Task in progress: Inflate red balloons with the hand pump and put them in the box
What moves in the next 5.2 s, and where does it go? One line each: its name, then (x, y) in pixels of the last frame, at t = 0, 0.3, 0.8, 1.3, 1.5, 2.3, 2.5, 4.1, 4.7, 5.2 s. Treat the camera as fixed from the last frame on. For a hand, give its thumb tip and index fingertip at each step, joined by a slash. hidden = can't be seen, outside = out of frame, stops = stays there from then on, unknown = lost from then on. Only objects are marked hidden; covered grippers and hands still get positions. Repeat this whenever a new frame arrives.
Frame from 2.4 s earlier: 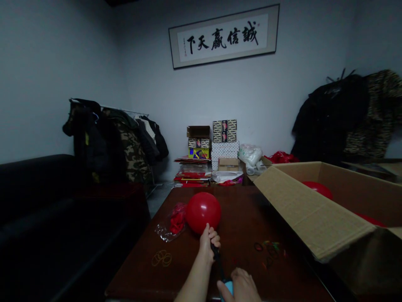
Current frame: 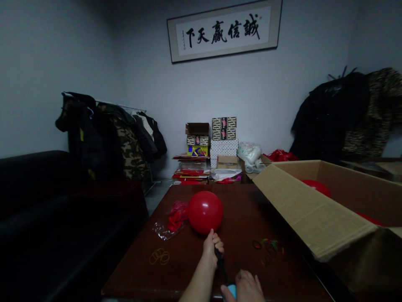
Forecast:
blue and black hand pump: (229, 284) (224, 277) (226, 276) (230, 276) (228, 268) (226, 282) (227, 277) (227, 287) (223, 271) (226, 291)
left hand: (214, 228)/(213, 238) (216, 229)/(218, 241) (211, 224)/(211, 232) (212, 222)/(212, 231) (214, 220)/(214, 230) (206, 211)/(205, 221) (211, 218)/(209, 228) (210, 219)/(208, 229) (210, 217)/(210, 227) (206, 212)/(205, 220)

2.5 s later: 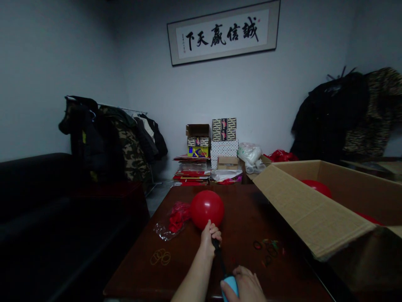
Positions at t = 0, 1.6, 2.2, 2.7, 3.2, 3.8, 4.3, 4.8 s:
blue and black hand pump: (227, 278) (227, 287) (223, 272) (227, 292) (229, 286) (226, 286) (231, 293) (230, 289)
left hand: (211, 219)/(210, 229) (210, 220)/(209, 230) (210, 218)/(210, 228) (206, 213)/(205, 221) (211, 223)/(211, 233) (216, 233)/(216, 243) (214, 225)/(213, 234) (215, 227)/(213, 238)
right hand: (225, 279)/(230, 275) (225, 289)/(231, 280) (219, 265)/(227, 262) unknown

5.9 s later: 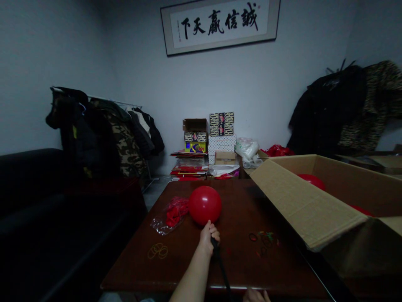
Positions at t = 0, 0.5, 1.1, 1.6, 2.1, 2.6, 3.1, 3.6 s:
blue and black hand pump: (226, 281) (228, 282) (222, 270) (226, 281) (228, 279) (222, 268) (227, 282) (227, 276)

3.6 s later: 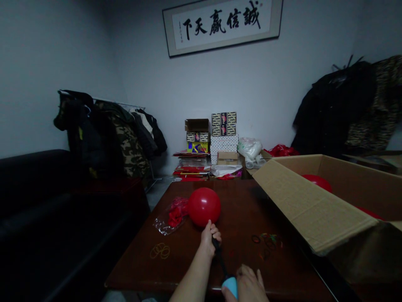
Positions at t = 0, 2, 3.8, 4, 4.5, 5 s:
blue and black hand pump: (228, 279) (229, 275) (223, 267) (223, 275) (226, 279) (223, 272)
left hand: (211, 220)/(211, 228) (213, 220)/(212, 229) (212, 223)/(212, 233) (212, 227)/(212, 236) (211, 223)/(210, 231) (210, 223)/(210, 232)

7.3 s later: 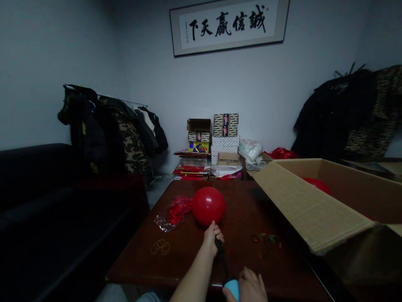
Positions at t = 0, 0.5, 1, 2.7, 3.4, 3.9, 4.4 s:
blue and black hand pump: (229, 280) (235, 286) (231, 280) (233, 276) (225, 266) (228, 276) (227, 275)
left hand: (215, 220)/(215, 228) (214, 211)/(213, 219) (213, 217)/(212, 226) (214, 217)/(214, 226) (217, 222)/(217, 231) (212, 215)/(212, 222) (214, 214)/(213, 222)

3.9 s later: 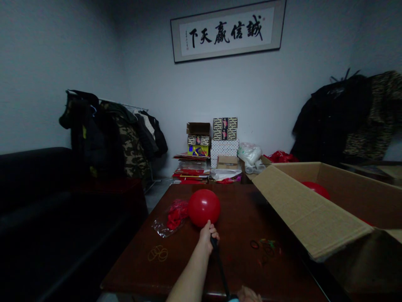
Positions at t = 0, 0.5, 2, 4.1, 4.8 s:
blue and black hand pump: (226, 284) (225, 283) (230, 282) (223, 278) (221, 273)
left hand: (211, 219)/(210, 227) (212, 219)/(211, 228) (211, 219)/(211, 228) (210, 226)/(209, 236) (212, 226)/(213, 236)

